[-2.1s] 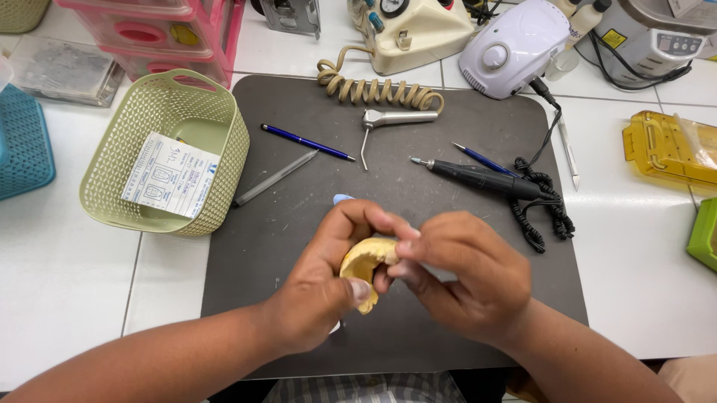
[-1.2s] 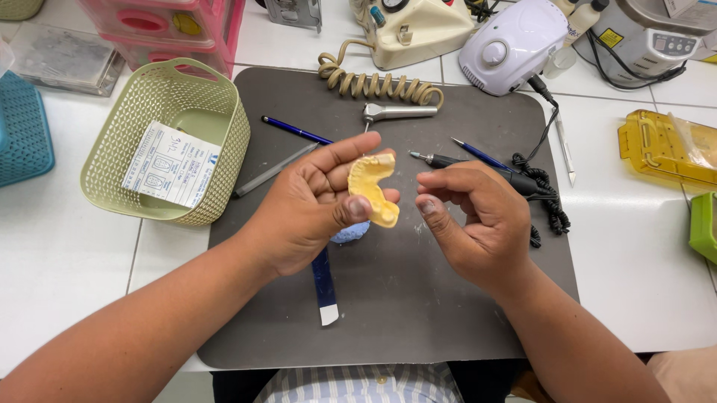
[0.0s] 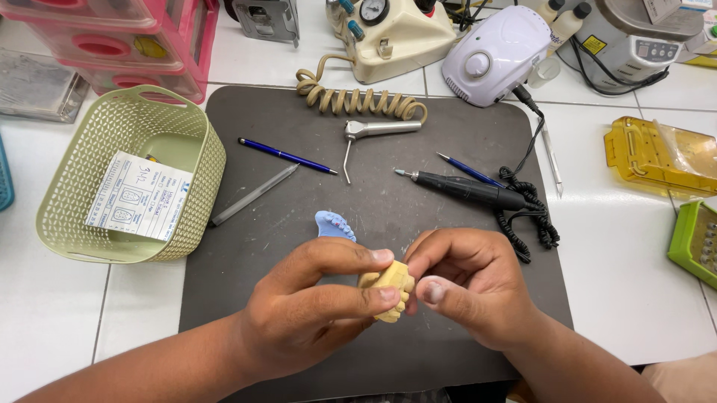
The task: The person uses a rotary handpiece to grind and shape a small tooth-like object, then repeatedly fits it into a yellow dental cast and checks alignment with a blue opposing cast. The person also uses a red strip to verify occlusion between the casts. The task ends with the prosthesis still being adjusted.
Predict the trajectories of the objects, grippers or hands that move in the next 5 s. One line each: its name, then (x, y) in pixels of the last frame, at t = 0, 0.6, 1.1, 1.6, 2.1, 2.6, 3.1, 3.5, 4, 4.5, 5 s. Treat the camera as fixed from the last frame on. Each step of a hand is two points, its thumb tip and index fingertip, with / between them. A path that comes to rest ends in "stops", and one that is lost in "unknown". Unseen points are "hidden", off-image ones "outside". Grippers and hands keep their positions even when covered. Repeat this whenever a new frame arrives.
yellow dental cast: (390, 289) (399, 289) (399, 306) (399, 308) (399, 306) (402, 310) (402, 311) (299, 185) (348, 236) (352, 226) (353, 201)
blue dental cast: (334, 227) (334, 227) (334, 227) (334, 227) (334, 227) (334, 227) (334, 227) (334, 227) (453, 191) (482, 213) (461, 191)
small tooth-like dental crown: (409, 283) (415, 284) (417, 290) (417, 289) (427, 277) (422, 283) (416, 289) (301, 153) (359, 205) (372, 214) (376, 197)
left hand: (391, 311)/(392, 297) (400, 313)/(404, 300) (404, 319)/(416, 281) (407, 319)/(417, 285) (405, 315)/(412, 280) (409, 323)/(419, 286) (404, 329)/(412, 278) (307, 224)/(294, 142) (327, 249)/(356, 183) (324, 209)/(356, 189) (335, 212)/(355, 175)
right hand: (425, 284)/(410, 278) (429, 286)/(417, 283) (431, 292)/(420, 291) (433, 291)/(416, 290) (445, 278)/(428, 283) (434, 291)/(420, 297) (434, 287)/(432, 279) (325, 309)/(334, 226) (447, 261)/(442, 166) (543, 235)/(449, 187) (509, 166)/(428, 168)

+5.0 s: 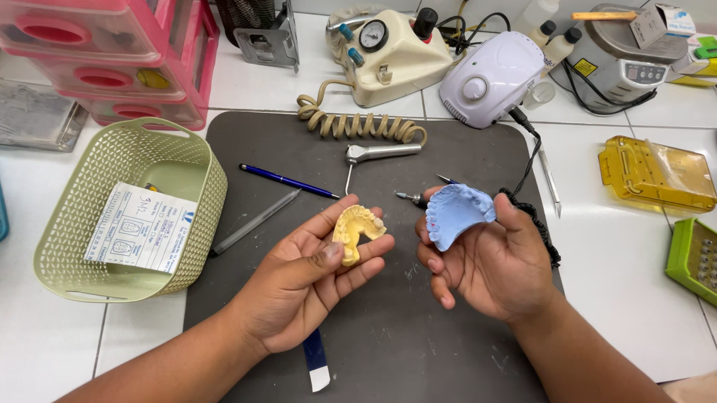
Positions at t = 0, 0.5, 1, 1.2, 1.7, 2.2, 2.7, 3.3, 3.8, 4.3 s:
yellow dental cast: (355, 229) (371, 271) (378, 282) (376, 280) (374, 280) (385, 300) (373, 323) (361, 341) (354, 326) (351, 317)
blue dental cast: (457, 214) (408, 270) (405, 275) (403, 272) (397, 267) (394, 268) (381, 277) (368, 292) (364, 285) (354, 255)
left hand: (339, 243)/(356, 201) (373, 318)/(369, 234) (385, 336)/(378, 250) (384, 334)/(375, 249) (383, 331)/(369, 253) (397, 338)/(374, 284) (393, 361)/(384, 259) (393, 367)/(377, 282) (387, 341)/(377, 272) (385, 344)/(367, 280)
right hand: (508, 198)/(429, 197) (410, 323)/(422, 229) (408, 333)/(418, 236) (407, 333)/(417, 232) (406, 325)/(417, 260) (396, 335)/(414, 271) (394, 334)/(412, 270) (373, 352)/(388, 333) (372, 330)/(385, 307) (368, 309)/(388, 277)

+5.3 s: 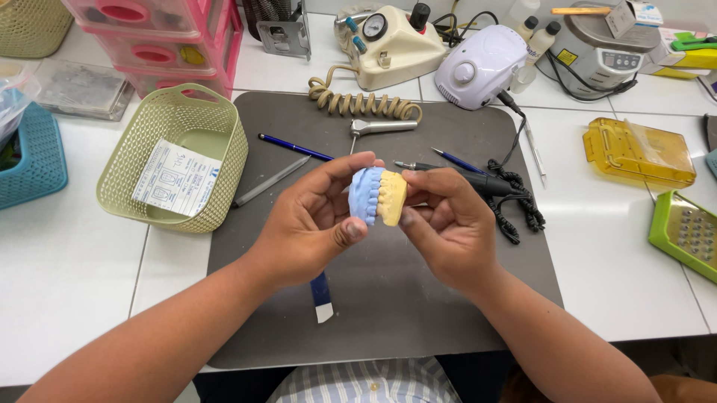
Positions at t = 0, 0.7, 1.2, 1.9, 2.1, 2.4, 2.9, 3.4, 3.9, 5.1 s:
blue dental cast: (364, 196) (369, 183) (371, 180) (370, 177) (372, 180) (373, 183) stops
left hand: (362, 227)/(372, 158) (366, 217)/(369, 158) (371, 211)/(371, 156) (369, 205)/(370, 152) (370, 208)/(372, 155) (369, 217)/(373, 159) stops
right hand: (401, 219)/(408, 178) (398, 223)/(403, 167) (399, 225)/(405, 169) (400, 221)/(411, 166) (399, 222)/(409, 166) (398, 227)/(410, 170) (399, 231)/(410, 170) stops

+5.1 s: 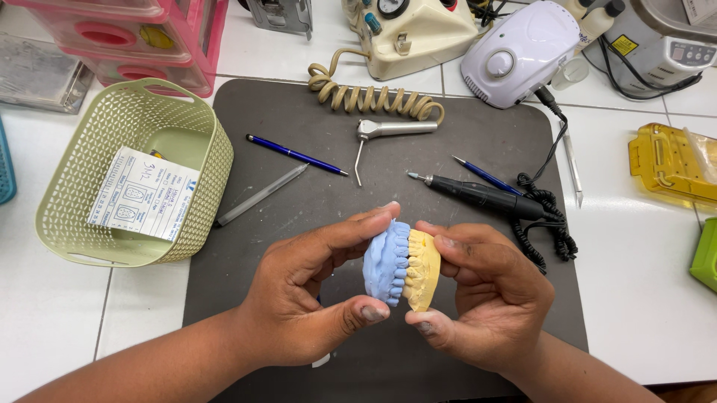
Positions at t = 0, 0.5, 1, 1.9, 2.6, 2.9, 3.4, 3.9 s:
yellow dental cast: (421, 270) (422, 269) (419, 266) (421, 267) (421, 272) (419, 273) (423, 269) (452, 251)
blue dental cast: (387, 263) (389, 260) (388, 266) (395, 277) (395, 279) (390, 273) (391, 278) (360, 231)
left hand: (379, 318)/(387, 223) (382, 319)/(388, 224) (387, 321)/(383, 222) (385, 317)/(384, 218) (385, 321)/(384, 221) (384, 318)/(383, 217) (386, 320)/(387, 223) (343, 227)/(357, 176)
right hand: (419, 323)/(441, 243) (419, 321)/(439, 244) (421, 317)/(433, 238) (422, 318)/(436, 238) (422, 325)/(438, 242) (420, 326)/(435, 244) (422, 321)/(437, 241) (520, 266)/(451, 217)

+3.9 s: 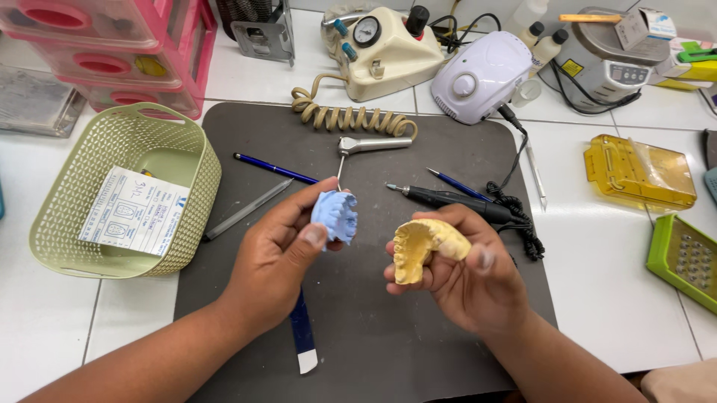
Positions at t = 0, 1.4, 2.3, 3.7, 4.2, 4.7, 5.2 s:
yellow dental cast: (423, 246) (365, 271) (402, 231) hidden hidden hidden (401, 239)
blue dental cast: (335, 216) (365, 260) stops
small tooth-like dental crown: (450, 240) (370, 267) (357, 274) (380, 282) (381, 277) (380, 269) (359, 258)
left hand: (325, 228)/(337, 184) (361, 292)/(358, 267) (359, 283)/(351, 266) (377, 301)/(375, 277) (376, 295)/(377, 272) (370, 278)/(377, 265) (353, 260)/(356, 268)
right hand: (480, 254)/(422, 217) (388, 254)/(362, 261) (420, 212)/(396, 223) (395, 280)/(393, 283) (394, 273)/(391, 274) (393, 269)/(389, 269) (443, 216)/(447, 200)

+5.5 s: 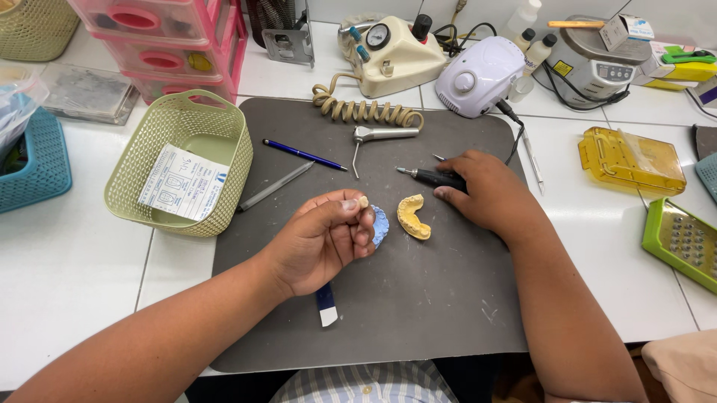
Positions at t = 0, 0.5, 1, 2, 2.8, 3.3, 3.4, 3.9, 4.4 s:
small tooth-like dental crown: (363, 203) (363, 211) (371, 210) (392, 232) (391, 233) (392, 233) (392, 232) (397, 220) (390, 221)
black rotary handpiece: (448, 181) (450, 183) (414, 126) (417, 176) (417, 177) (420, 176) (421, 174) (434, 174) (432, 163)
left hand: (355, 202)/(358, 213) (356, 211)/(351, 215) (362, 210)/(373, 202) (382, 229)/(391, 205) (383, 230)/(391, 206) (384, 229)/(391, 203) (384, 228)/(391, 200) (384, 228)/(389, 219) (382, 223)/(387, 225)
right hand: (440, 191)/(443, 167) (430, 196)/(435, 188) (394, 210)/(416, 193) (385, 240)/(429, 219) (383, 241)/(426, 221) (383, 244)/(435, 220) (385, 246)/(430, 216) (393, 232)/(400, 212) (389, 227)/(416, 203)

